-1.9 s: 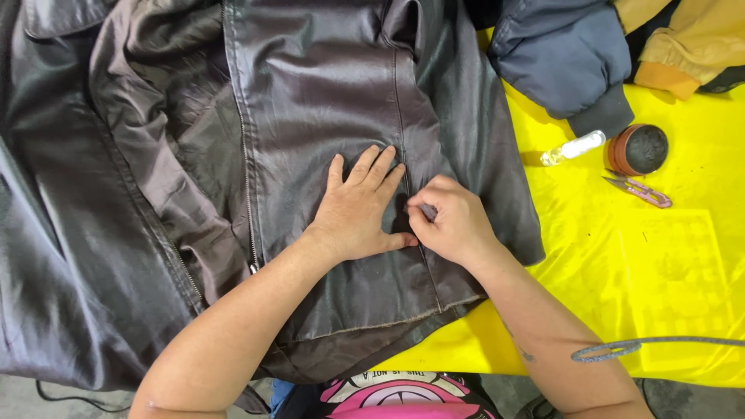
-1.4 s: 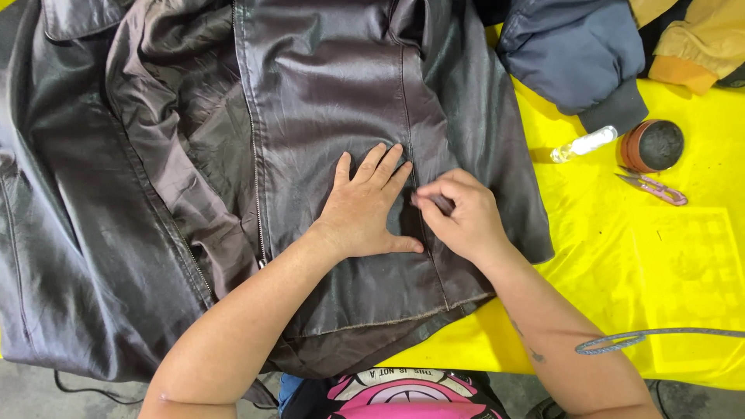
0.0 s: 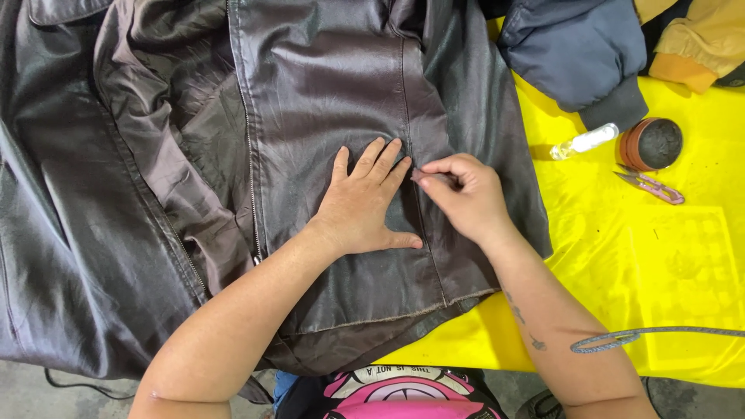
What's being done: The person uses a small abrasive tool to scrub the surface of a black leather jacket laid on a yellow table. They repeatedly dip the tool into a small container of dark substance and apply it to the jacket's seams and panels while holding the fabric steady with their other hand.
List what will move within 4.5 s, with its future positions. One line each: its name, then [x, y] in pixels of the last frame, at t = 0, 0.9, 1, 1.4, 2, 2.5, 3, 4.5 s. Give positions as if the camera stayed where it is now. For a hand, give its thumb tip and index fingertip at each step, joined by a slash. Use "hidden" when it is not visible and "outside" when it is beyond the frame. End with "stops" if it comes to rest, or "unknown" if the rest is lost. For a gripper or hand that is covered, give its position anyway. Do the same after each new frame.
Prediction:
small gray abrasive pad: [435, 178] [430, 205] [433, 210] [438, 203] [439, 208] [439, 231] [425, 214] [668, 132]
right hand: [424, 183]/[423, 171] [411, 204]/[414, 201] [411, 212]/[418, 211] [421, 201]/[418, 200] [418, 207]/[418, 209] [419, 238]/[427, 240] [420, 214]/[414, 205] [649, 134]/[652, 133]

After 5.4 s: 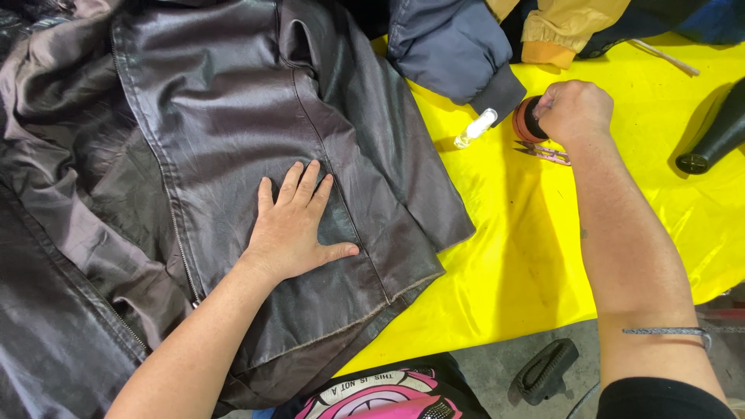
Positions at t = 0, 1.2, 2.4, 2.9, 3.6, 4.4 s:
small gray abrasive pad: [541, 107] [370, 253] [325, 338] [326, 340] [393, 276] [401, 286]
dark leather jacket: [160, 201] [165, 219] [166, 242] [166, 242] [179, 237] [188, 232]
left hand: [359, 250]/[329, 176] [335, 220]/[324, 188] [297, 348]/[298, 342] [294, 350]/[283, 344] [311, 351]/[308, 342] [333, 333]/[336, 327]
right hand: [541, 106]/[541, 110] [372, 240]/[359, 236] [314, 330]/[314, 333] [313, 335]/[309, 336] [377, 278]/[377, 274] [388, 281]/[390, 282]

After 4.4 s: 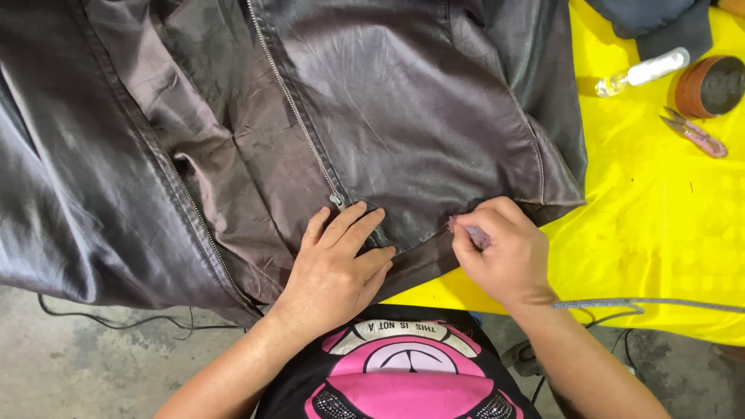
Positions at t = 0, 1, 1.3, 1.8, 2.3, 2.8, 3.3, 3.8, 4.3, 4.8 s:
small gray abrasive pad: [473, 234] [426, 247] [396, 271] [404, 271] [408, 254] [429, 245] [420, 260] [416, 259] [398, 272] [396, 272]
left hand: [387, 260]/[391, 255] [368, 263]/[377, 254] [369, 264]/[373, 246] [371, 277]/[369, 250] [372, 270]/[385, 242] [369, 270]/[373, 256] [372, 265]/[372, 254] [371, 266]/[371, 254] [369, 265]/[371, 259] [366, 266]/[371, 262]
right hand: [458, 225]/[462, 226] [416, 242]/[414, 237] [383, 261]/[380, 261] [393, 259]/[386, 260] [399, 249]/[396, 241] [411, 243]/[414, 232] [418, 253]/[411, 254] [411, 250]/[407, 252] [395, 260]/[392, 264] [388, 265]/[388, 266]

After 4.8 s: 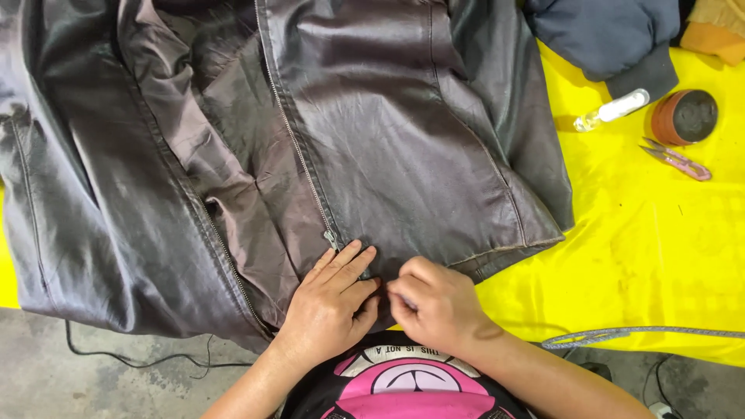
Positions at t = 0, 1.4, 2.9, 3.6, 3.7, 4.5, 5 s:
small gray abrasive pad: [400, 297] [707, 113] [715, 111] [686, 118] [693, 117] [680, 117] [689, 115]
right hand: [392, 291]/[393, 292] [711, 111]/[707, 102] [687, 112]/[704, 108] [679, 119]/[679, 114] [678, 115]/[678, 113] [675, 118]/[671, 113] [676, 116]/[673, 111]

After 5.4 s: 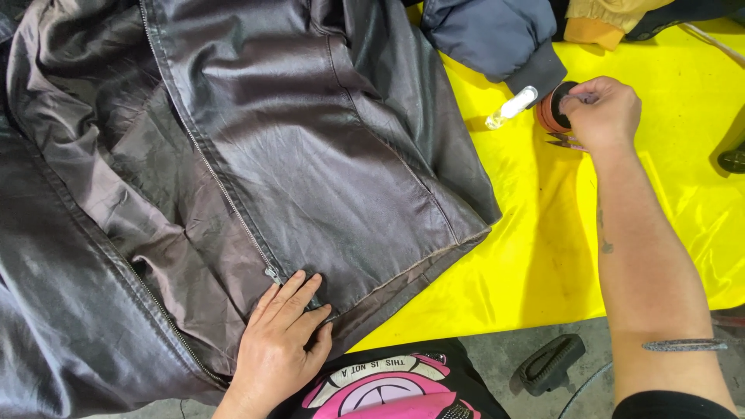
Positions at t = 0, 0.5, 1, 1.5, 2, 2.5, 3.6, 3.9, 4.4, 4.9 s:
small gray abrasive pad: [584, 99] [587, 101] [580, 103] [573, 109] [568, 108] [612, 107] [387, 309] [356, 319] [361, 317] [366, 316]
round brown container of dark paste: [558, 108] [558, 108] [552, 116] [547, 119] stops
pink thread snips: [565, 142] [565, 142] [568, 149] [560, 153] [561, 153] [580, 151] stops
right hand: [563, 101]/[569, 100] [564, 102]/[568, 96] [559, 106]/[567, 100] [560, 105]/[560, 104] [558, 108]/[557, 106] [624, 97]/[638, 86] [373, 313]/[374, 301] [343, 316]/[340, 314] [349, 314]/[342, 312] [362, 307]/[356, 308]

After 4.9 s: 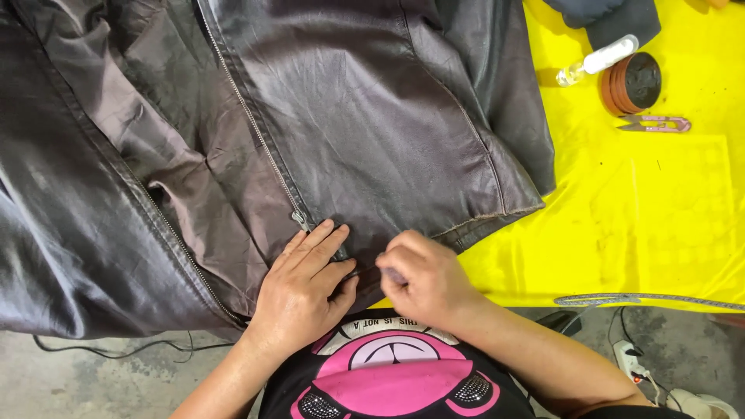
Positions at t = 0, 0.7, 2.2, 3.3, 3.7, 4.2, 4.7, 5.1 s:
small gray abrasive pad: [393, 275] [412, 265] [376, 275] [402, 269] [405, 259] [379, 262] [378, 270] [395, 275]
right hand: [390, 265]/[383, 266] [401, 260]/[398, 260] [370, 265]/[364, 269] [389, 263]/[387, 258] [398, 254]/[390, 253] [387, 263]/[377, 264] [376, 271]/[368, 269] [391, 271]/[377, 265]

